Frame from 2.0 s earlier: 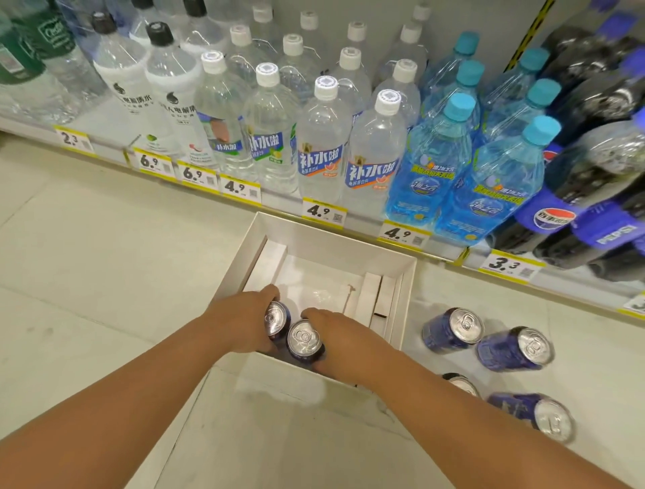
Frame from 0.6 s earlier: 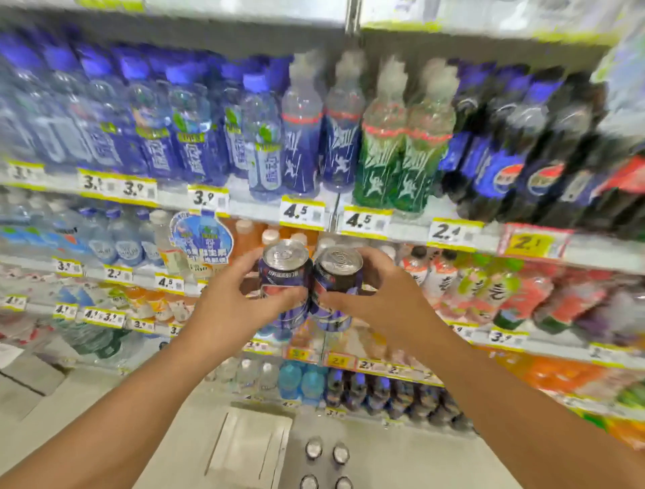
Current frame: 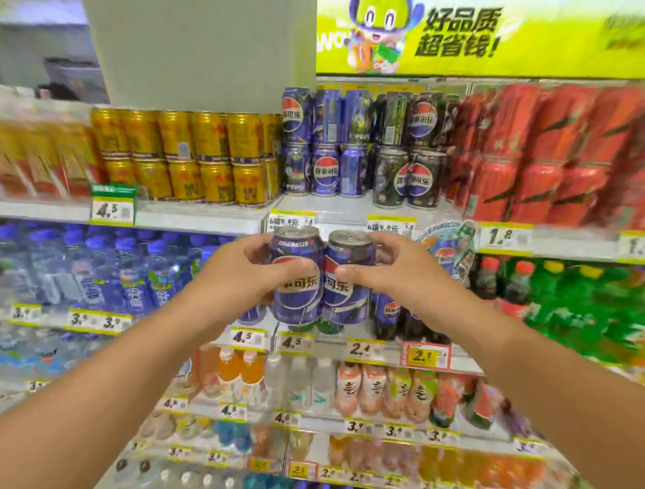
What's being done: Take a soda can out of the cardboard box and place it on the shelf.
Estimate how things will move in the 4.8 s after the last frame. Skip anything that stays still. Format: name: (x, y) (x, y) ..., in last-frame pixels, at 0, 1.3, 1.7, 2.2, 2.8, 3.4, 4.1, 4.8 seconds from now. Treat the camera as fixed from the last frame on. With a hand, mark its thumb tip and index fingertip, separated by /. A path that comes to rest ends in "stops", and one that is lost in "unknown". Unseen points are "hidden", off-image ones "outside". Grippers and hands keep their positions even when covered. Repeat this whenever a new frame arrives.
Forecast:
blue Pepsi can: (297, 275) (299, 178) (295, 173) stops
blue Pepsi can: (348, 276) (330, 175) (327, 175) stops
left hand: (310, 264)/(307, 250) (314, 162)/(298, 158) (312, 159)/(281, 159) (312, 157)/(287, 157) (304, 174)/(284, 171) (311, 183)/(291, 181) (221, 341)/(222, 304) (276, 486)/(268, 448)
right hand: (338, 276)/(349, 249) (321, 168)/(328, 161) (311, 164)/(326, 160) (312, 165)/(323, 164) (317, 176)/(332, 178) (328, 176)/(348, 195) (267, 344)/(280, 305) (305, 484)/(308, 448)

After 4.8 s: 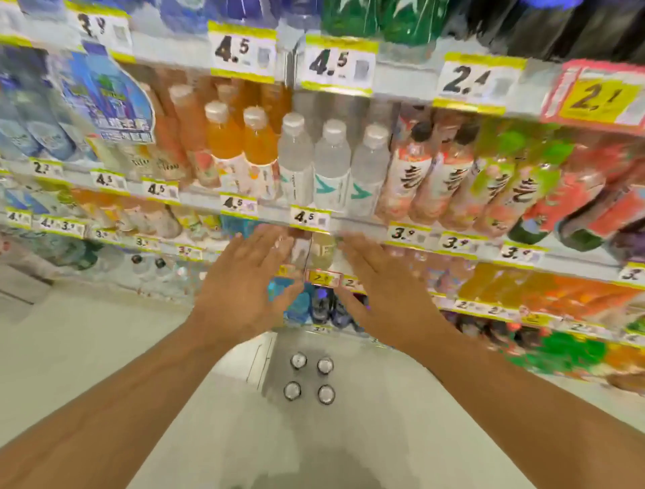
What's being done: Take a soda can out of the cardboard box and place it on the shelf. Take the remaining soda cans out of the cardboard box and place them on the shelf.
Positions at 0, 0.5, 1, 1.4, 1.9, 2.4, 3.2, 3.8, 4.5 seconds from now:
blue Pepsi can: (298, 361) (298, 361) (298, 361) (300, 363) (299, 360) (292, 332) outside hidden hidden
blue Pepsi can: (324, 366) (324, 366) (324, 366) (324, 368) (324, 364) (326, 339) outside hidden hidden
left hand: (298, 283)/(287, 243) (303, 350)/(297, 327) (305, 371)/(301, 348) (306, 371)/(302, 345) (306, 371)/(300, 354) (305, 347)/(295, 322) outside unknown
right hand: (342, 285)/(345, 245) (315, 356)/(318, 333) (317, 372)/(321, 350) (319, 378)/(326, 351) (318, 375)/(324, 357) (313, 351)/(326, 327) outside unknown

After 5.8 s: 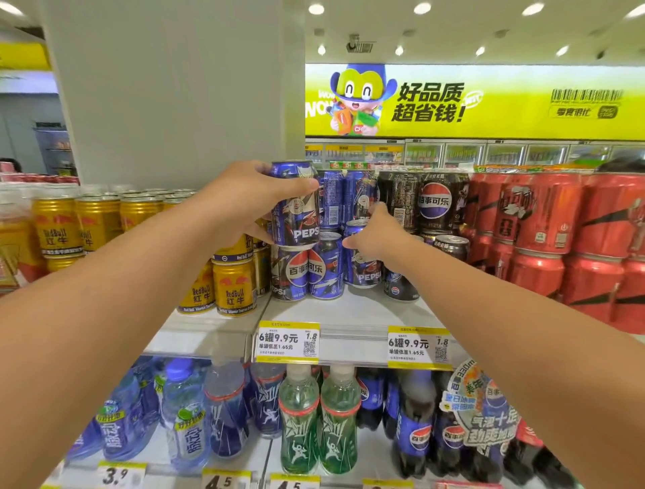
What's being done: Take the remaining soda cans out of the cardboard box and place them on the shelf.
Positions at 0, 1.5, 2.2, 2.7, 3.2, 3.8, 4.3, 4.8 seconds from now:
left hand: (321, 184)/(297, 182) (316, 184)/(291, 185) (308, 180)/(281, 186) (310, 236)/(289, 209) (308, 343)/(290, 283) outside outside outside
right hand: (344, 238)/(368, 218) (372, 307)/(368, 288) (354, 310)/(354, 289) (332, 314)/(342, 280) (343, 380)/(351, 320) outside outside outside

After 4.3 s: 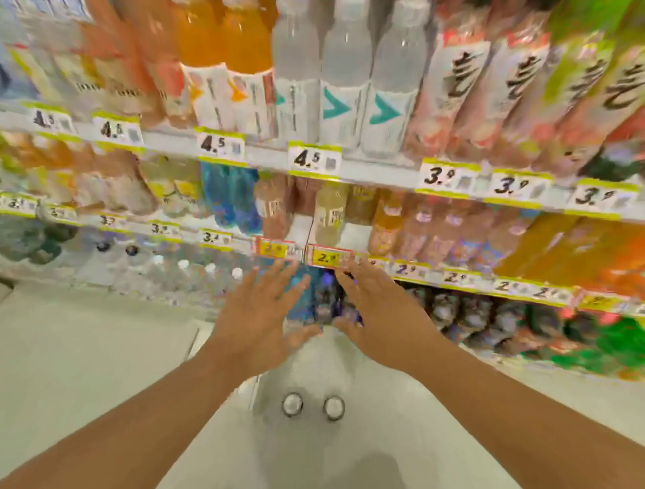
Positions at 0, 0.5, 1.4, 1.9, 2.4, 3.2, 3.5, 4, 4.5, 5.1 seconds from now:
blue Pepsi can: (292, 404) (293, 408) (293, 410) (296, 394) (298, 381) hidden hidden hidden hidden hidden
blue Pepsi can: (334, 407) (334, 407) (333, 409) (327, 392) (346, 371) hidden hidden hidden hidden hidden
left hand: (319, 324)/(304, 286) (318, 398)/(310, 364) (301, 420)/(294, 392) (307, 404)/(297, 381) (313, 382)/(302, 348) unknown
right hand: (336, 315)/(338, 269) (325, 395)/(332, 367) (326, 426)/(334, 392) (317, 407)/(326, 383) (334, 388)/(344, 353) unknown

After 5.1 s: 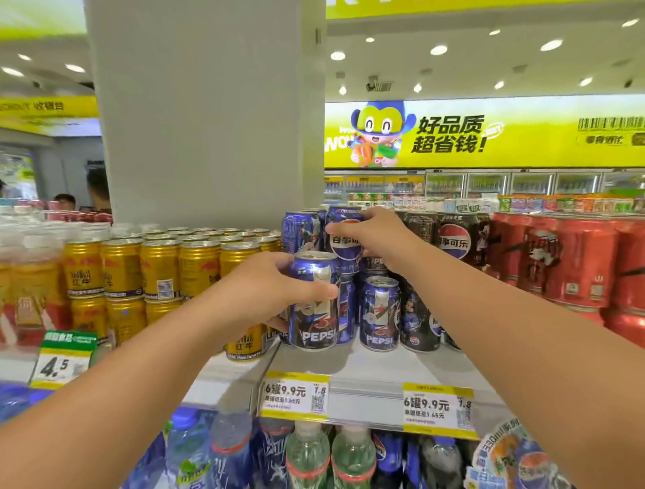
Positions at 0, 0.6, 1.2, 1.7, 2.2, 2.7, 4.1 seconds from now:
blue Pepsi can: (313, 300) (303, 302) (310, 307) (350, 304) (384, 263) (383, 240) (378, 247)
left hand: (338, 288)/(328, 272) (327, 287)/(318, 268) (334, 296)/(325, 277) (373, 291)/(365, 275) (357, 347)/(343, 302) (342, 369)/(335, 325) (337, 360)/(330, 319)
right hand: (326, 226)/(354, 220) (319, 231)/(355, 221) (357, 236)/(379, 224) (333, 319)/(341, 292) (365, 263)/(382, 262) (363, 233)/(387, 239) (366, 255)/(394, 248)

